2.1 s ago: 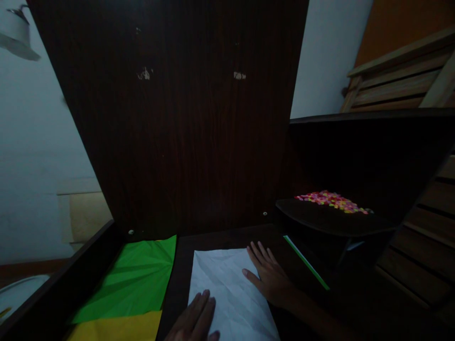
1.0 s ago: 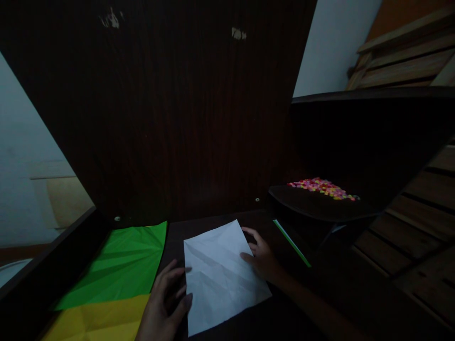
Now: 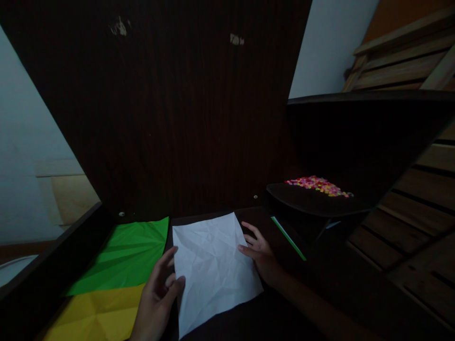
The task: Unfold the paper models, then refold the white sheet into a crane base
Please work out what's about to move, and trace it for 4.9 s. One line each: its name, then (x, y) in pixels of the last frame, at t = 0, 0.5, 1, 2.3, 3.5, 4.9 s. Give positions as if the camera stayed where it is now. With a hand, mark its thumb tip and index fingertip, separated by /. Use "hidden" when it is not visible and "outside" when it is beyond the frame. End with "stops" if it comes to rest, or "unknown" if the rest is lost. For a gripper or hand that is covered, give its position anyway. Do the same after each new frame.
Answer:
white paper sheet: (213, 268) (212, 269) (213, 265) (209, 242) (214, 264) (201, 295)
left hand: (184, 271)/(177, 252) (183, 277)/(185, 263) (187, 276)/(189, 265) (182, 280)/(189, 272) (186, 272)/(181, 258) (186, 267)/(184, 257)
right hand: (238, 247)/(242, 224) (239, 247)/(241, 225) (241, 245)/(240, 226) (243, 241)/(246, 240) (243, 244)/(241, 229) (228, 330)/(207, 307)

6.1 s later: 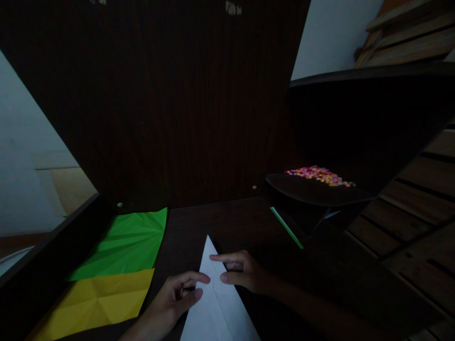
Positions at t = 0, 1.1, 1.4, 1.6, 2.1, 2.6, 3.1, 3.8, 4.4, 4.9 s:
white paper sheet: (215, 305) (199, 263) (195, 257) (196, 258) (191, 255) (192, 253) (202, 257) (207, 262) stops
left hand: (204, 289)/(210, 284) (181, 256)/(181, 252) (178, 253)/(176, 244) (176, 251)/(158, 236) (190, 263)/(190, 265) (188, 263)/(189, 267) (189, 273)/(192, 253) (202, 295)/(198, 256) (199, 281)/(200, 250) (196, 275)/(200, 252)
right hand: (220, 282)/(209, 259) (236, 260)/(228, 248) (236, 251)/(233, 249) (235, 246)/(235, 247) (232, 246)/(233, 247) (231, 248)/(231, 249) (228, 251)/(227, 253) (229, 243)/(229, 252) (228, 247)/(229, 250) (231, 242)/(231, 249)

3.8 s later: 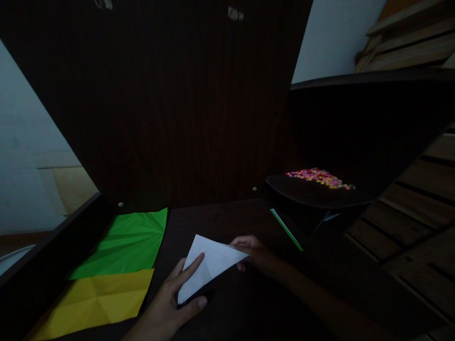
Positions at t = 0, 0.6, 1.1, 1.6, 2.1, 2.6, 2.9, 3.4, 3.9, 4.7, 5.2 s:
white paper sheet: (207, 262) (204, 259) (206, 262) (206, 270) (204, 268) (201, 264) (203, 261) (212, 262) (212, 271) (213, 264) (212, 261)
left hand: (201, 296)/(198, 257) (199, 281)/(201, 251) (196, 276)/(200, 253) (203, 292)/(204, 261) (201, 287)/(194, 248) (202, 295)/(191, 246) (202, 295)/(191, 248) (206, 285)/(213, 264) (214, 306)/(221, 265) (219, 302)/(225, 259) (216, 299)/(217, 254)
right hand: (229, 244)/(229, 253) (228, 248)/(229, 251) (231, 243)/(231, 250) (230, 242)/(232, 249) (226, 240)/(227, 247) (223, 233)/(224, 241) (224, 231)/(225, 239) (227, 233)/(225, 235) (228, 237)/(225, 239) (223, 252)/(219, 236) (223, 243)/(215, 227)

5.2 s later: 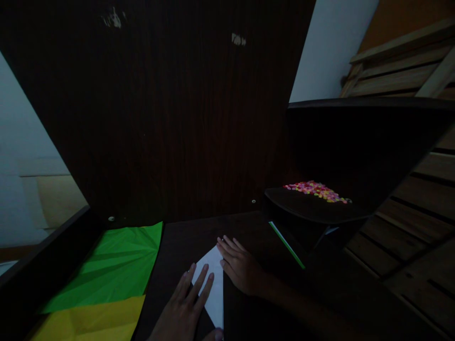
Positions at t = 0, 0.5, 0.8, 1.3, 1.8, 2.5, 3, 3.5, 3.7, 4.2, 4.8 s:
white paper sheet: (210, 284) (212, 281) (212, 281) (210, 282) (210, 281) (210, 281) (212, 286) (212, 287) (212, 287) (203, 290) (202, 291)
left hand: (215, 332)/(216, 277) (212, 327)/(213, 278) (210, 323)/(214, 277) (212, 328)/(217, 279) (213, 329)/(216, 277) (214, 330)/(218, 277) (212, 327)/(220, 283) (213, 326)/(224, 288) (213, 329)/(224, 289) (206, 310)/(213, 279) (205, 303)/(213, 278)
right hand: (222, 262)/(214, 244) (219, 261)/(214, 251) (221, 262)/(215, 254) (220, 263)/(215, 260) (224, 259)/(216, 246) (223, 257)/(216, 243) (225, 253)/(224, 252) (224, 263)/(224, 252) (226, 258)/(225, 252) (224, 270)/(219, 265) (223, 273)/(218, 269)

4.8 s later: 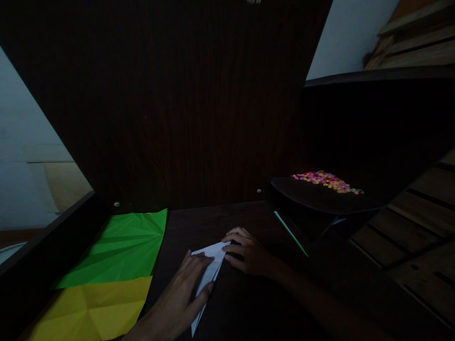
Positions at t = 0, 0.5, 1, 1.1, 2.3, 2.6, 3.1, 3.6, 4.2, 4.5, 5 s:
left hand: (209, 285)/(217, 263) (209, 287)/(218, 266) (211, 290)/(220, 269) (211, 293)/(220, 270) (202, 291)/(215, 259) (203, 286)/(215, 259) (203, 286)/(216, 260) (203, 290)/(215, 258) (202, 288)/(215, 259) stops

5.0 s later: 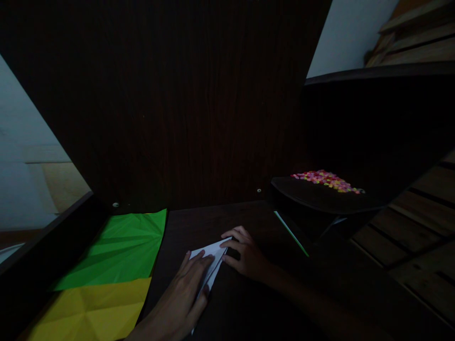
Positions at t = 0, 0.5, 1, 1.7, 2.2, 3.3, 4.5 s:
left hand: (203, 287)/(217, 259) (203, 288)/(217, 261) (204, 294)/(223, 265) (211, 300)/(223, 269) (209, 292)/(218, 261) (207, 290)/(219, 263) (217, 314)/(226, 268)
right hand: (223, 258)/(220, 250) (218, 274)/(217, 254) (221, 278)/(216, 258) (229, 246)/(224, 236) (225, 255)/(215, 245) (220, 265)/(211, 247) (221, 259)/(214, 238)

